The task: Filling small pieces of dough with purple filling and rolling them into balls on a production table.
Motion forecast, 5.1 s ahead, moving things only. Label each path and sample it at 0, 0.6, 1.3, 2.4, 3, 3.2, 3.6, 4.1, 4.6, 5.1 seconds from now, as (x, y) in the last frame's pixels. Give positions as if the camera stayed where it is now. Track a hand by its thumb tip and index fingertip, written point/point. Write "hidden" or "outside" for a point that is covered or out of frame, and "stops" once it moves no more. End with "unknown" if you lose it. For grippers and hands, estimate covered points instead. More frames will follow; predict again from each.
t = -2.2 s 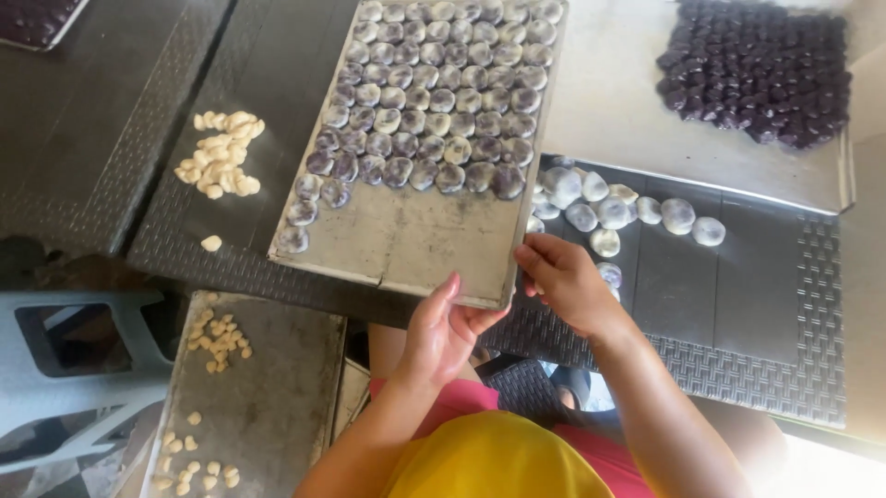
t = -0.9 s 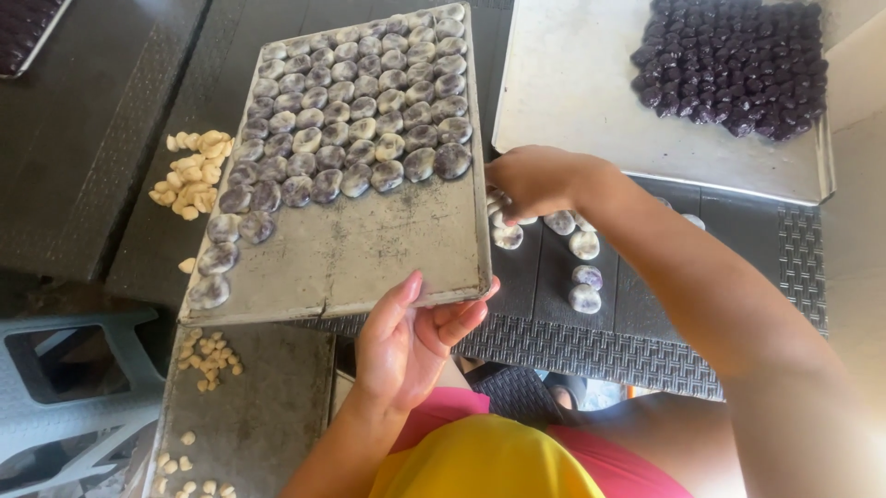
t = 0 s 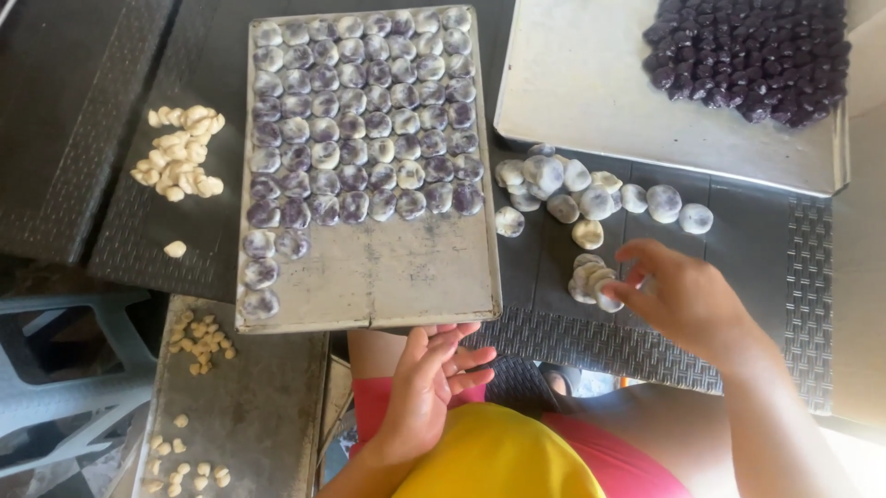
pale purple dough round: hidden hidden (545, 270) (543, 267) (555, 270) (595, 287) (556, 276) (506, 262) (453, 247) (320, 233)
whitish filled dough rounds: (606, 290) (605, 304) (676, 294) (665, 290) (670, 293) (647, 309) (614, 327) (691, 301) (569, 253) (348, 228)
left hand: (452, 336)/(454, 331) (528, 326)/(537, 326) (545, 279)/(551, 262) (539, 271)/(546, 255) (563, 281)/(569, 259) (618, 292)/(609, 284) (597, 284)/(601, 285) (611, 293)/(594, 287) (456, 253)/(459, 244) (307, 233)/(313, 217)
right hand: (603, 293)/(613, 263) (596, 315)/(611, 296) (681, 302)/(709, 250) (663, 289)/(669, 270) (666, 291)/(672, 271) (651, 307)/(638, 290) (585, 328)/(608, 319) (699, 299)/(706, 277) (567, 260)/(583, 231) (343, 232)/(344, 208)

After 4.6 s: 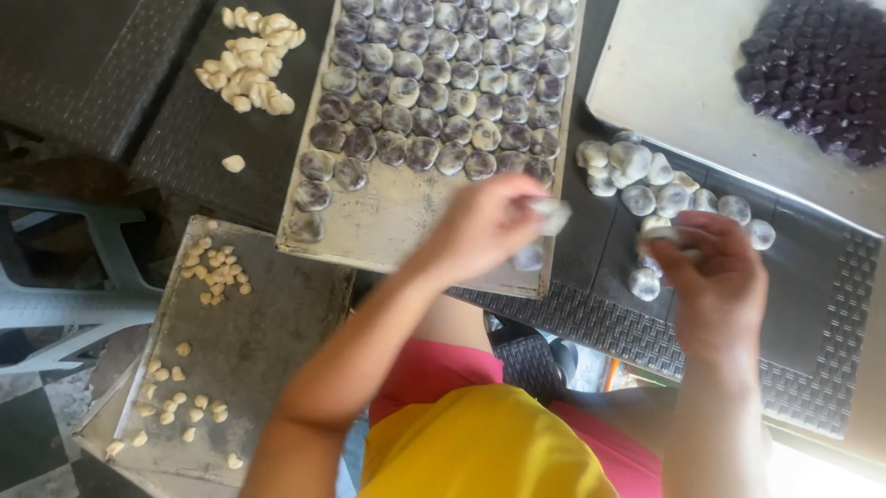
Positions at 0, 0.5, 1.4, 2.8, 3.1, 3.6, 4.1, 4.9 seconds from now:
pale purple dough round: (550, 214) (391, 178) hidden hidden hidden hidden hidden hidden
whitish filled dough rounds: (662, 242) (424, 178) (490, 175) (412, 173) (374, 205) hidden hidden hidden
grey-purple dough round: (527, 257) (523, 256) (515, 253) (515, 253) (515, 253) (506, 259) (496, 267) (328, 229)
left hand: (554, 221)/(555, 213) (379, 175)/(387, 161) (424, 181)/(422, 176) (329, 186)/(329, 152) (349, 209)/(343, 183) (362, 192)/(371, 186) (503, 273)/(499, 256) (320, 224)/(312, 219)
right hand: (658, 249)/(682, 223) (419, 182)/(424, 157) (483, 182)/(485, 158) (409, 185)/(403, 154) (371, 206)/(377, 178) (421, 190)/(424, 183) (653, 293)/(666, 285) (642, 297)/(662, 292)

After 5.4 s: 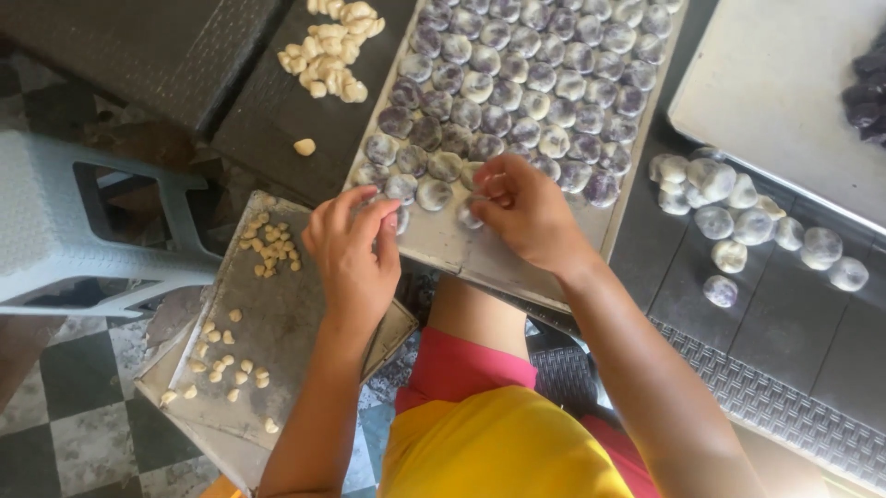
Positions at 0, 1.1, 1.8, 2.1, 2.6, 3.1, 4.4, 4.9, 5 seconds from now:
grey-purple dough round: (393, 219) hidden hidden hidden hidden (422, 230) stops
purple-spotted dough round: (720, 290) (720, 290) (720, 290) (720, 290) (720, 290) hidden (721, 280) (665, 284) (665, 288)
cream filled dough round: (730, 256) (730, 256) (730, 256) (730, 256) (730, 256) hidden (736, 310) (708, 308) (708, 311)
left hand: (390, 214)/(396, 208) (427, 271)/(423, 209) (442, 264)/(420, 184) (452, 270)/(433, 187) (463, 192)/(446, 107) (496, 146)/(478, 81) (730, 280)/(743, 274) (674, 290)/(688, 259) (687, 283)/(687, 264)
right hand: (474, 209)/(476, 181) (433, 225)/(427, 175) (440, 220)/(440, 165) (438, 240)/(433, 180) (450, 182)/(456, 124) (649, 189)/(675, 125) (710, 337)/(736, 312) (709, 311)/(737, 281) (714, 311)/(724, 281)

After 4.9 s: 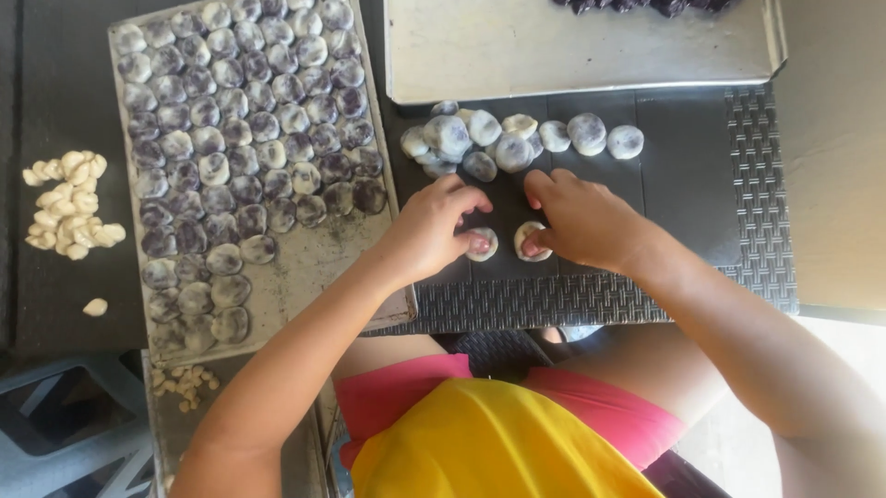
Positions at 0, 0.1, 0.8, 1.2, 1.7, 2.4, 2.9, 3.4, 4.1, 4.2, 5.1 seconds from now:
purple-spotted dough round: (480, 243) (480, 248) (480, 232) (422, 269) (224, 325) (202, 340) (202, 340) (202, 340) hidden hidden hidden
cream filled dough round: (533, 241) (534, 244) (532, 239) (513, 253) (267, 285) (244, 290) (244, 290) (244, 290) hidden hidden hidden
left hand: (486, 247)/(485, 212) (489, 236)/(485, 217) (491, 262)/(493, 224) (432, 278)/(448, 238) (237, 327)/(209, 300) (194, 347)/(181, 310) (283, 380)/(259, 311) (271, 331)/(231, 268) (283, 303)/(259, 237) (282, 287)/(250, 215) (475, 158)/(470, 145)
right hand: (529, 246)/(539, 205) (532, 244)/(531, 210) (524, 266)/(523, 242) (514, 261)/(518, 233) (270, 291)/(252, 259) (250, 371)/(225, 335) (268, 323)/(234, 282) (265, 304)/(229, 249) (478, 188)/(455, 134) (579, 150)/(586, 101) (617, 156)/(633, 129)

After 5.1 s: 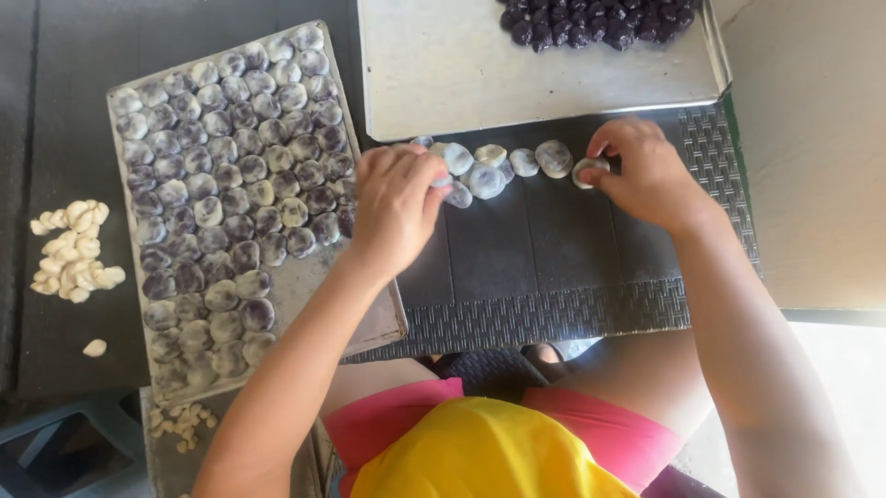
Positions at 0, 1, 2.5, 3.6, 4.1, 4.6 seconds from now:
pale purple dough round: (590, 173) (587, 165) (364, 258) hidden hidden hidden
pale purple dough round: (440, 178) (563, 178) (337, 265) hidden hidden hidden
left hand: (447, 188)/(440, 177) (548, 183)/(567, 173) (342, 271)/(334, 248) (348, 326)/(331, 269) (376, 202)/(382, 183) (426, 191)/(418, 174)
right hand: (582, 178)/(594, 153) (572, 154)/(567, 146) (358, 254)/(359, 228) (340, 314)/(323, 266) (473, 143)/(468, 126) (459, 173)/(462, 157)

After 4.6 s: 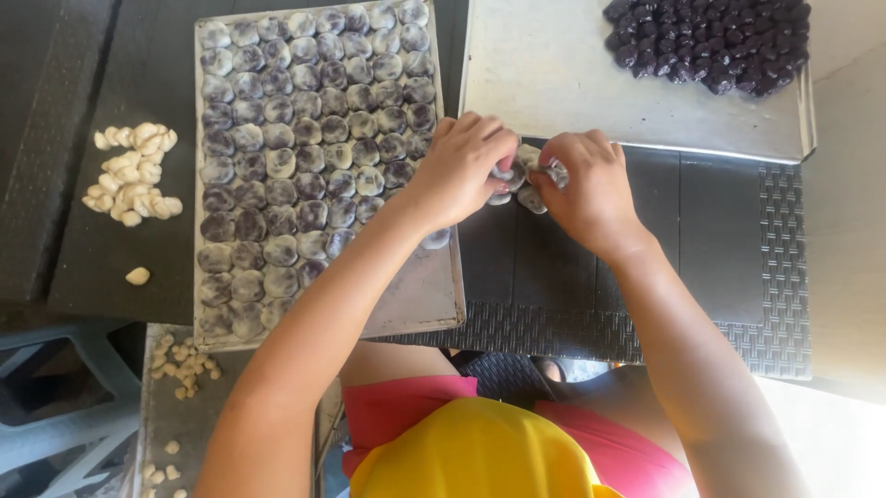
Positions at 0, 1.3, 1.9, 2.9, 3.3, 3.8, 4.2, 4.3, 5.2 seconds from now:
pale purple dough round: (504, 173) (336, 270) (341, 280) hidden hidden hidden hidden hidden hidden
whitish filled dough round: (555, 173) (415, 280) (371, 270) hidden hidden hidden hidden hidden hidden
pale filled dough round: hidden (602, 184) (602, 184) (602, 184) (602, 184) (602, 184) (602, 184) (602, 184) (637, 187)
pale filled dough round: hidden hidden hidden hidden hidden (468, 170) (480, 164) (483, 167) (483, 142)
left hand: (501, 188)/(503, 169) (337, 287)/(334, 252) (353, 279)/(337, 269) (417, 276)/(408, 260) (422, 347)/(407, 271) (432, 276)/(420, 218) (483, 164)/(480, 145) (491, 168)/(483, 155) (503, 142)/(478, 153)
right hand: (538, 177)/(548, 163) (407, 286)/(411, 252) (369, 271)/(370, 251) (440, 262)/(429, 248) (438, 310)/(419, 269) (494, 222)/(482, 205) (527, 214)/(534, 202) (526, 218)/(530, 211) (637, 172)/(627, 168)

